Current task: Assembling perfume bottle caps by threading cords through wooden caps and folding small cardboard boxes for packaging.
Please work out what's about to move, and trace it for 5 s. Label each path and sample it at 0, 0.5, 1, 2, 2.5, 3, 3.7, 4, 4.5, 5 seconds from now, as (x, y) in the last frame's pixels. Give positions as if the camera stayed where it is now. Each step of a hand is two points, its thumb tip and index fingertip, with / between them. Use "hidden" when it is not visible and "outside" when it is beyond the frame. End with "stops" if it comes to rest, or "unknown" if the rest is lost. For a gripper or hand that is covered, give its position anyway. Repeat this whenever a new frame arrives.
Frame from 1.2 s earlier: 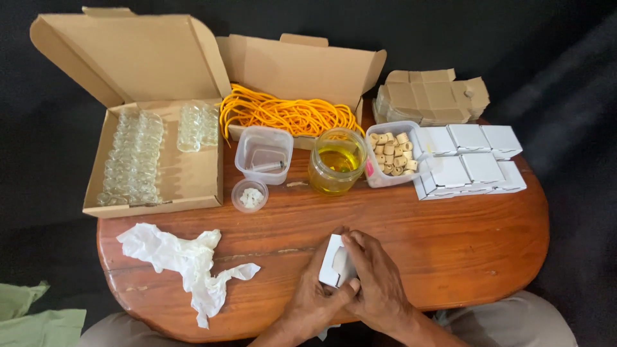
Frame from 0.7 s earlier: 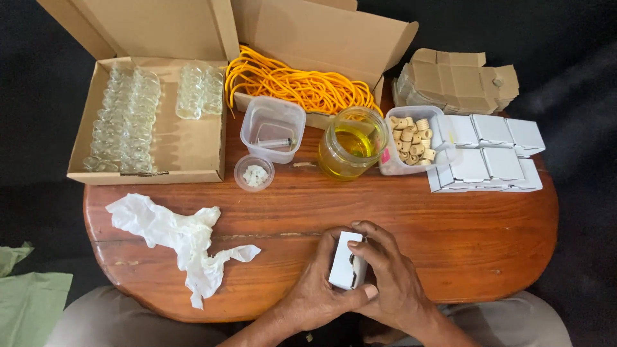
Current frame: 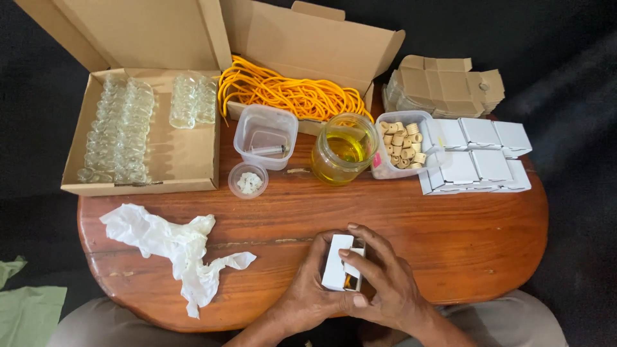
small white cardboard box: (343, 263) (344, 264) (344, 263) (341, 264) (336, 259) (355, 255) (454, 225) (500, 206) (547, 175) (530, 163)
left hand: (365, 298)/(352, 241) (353, 303)/(353, 239) (360, 300)/(355, 238) (360, 290)/(347, 235) (352, 283)/(349, 233) (357, 274)/(349, 213) (445, 239)/(432, 212) (469, 213)/(488, 191) (496, 227)/(503, 207) (496, 216)/(540, 190)
right hand: (336, 293)/(344, 252) (339, 299)/(349, 258) (339, 302)/(344, 257) (339, 290)/(349, 259) (341, 280)/(344, 239) (353, 273)/(352, 237) (470, 235)/(461, 204) (550, 209)/(517, 170) (549, 183)/(576, 156) (549, 164)/(554, 155)

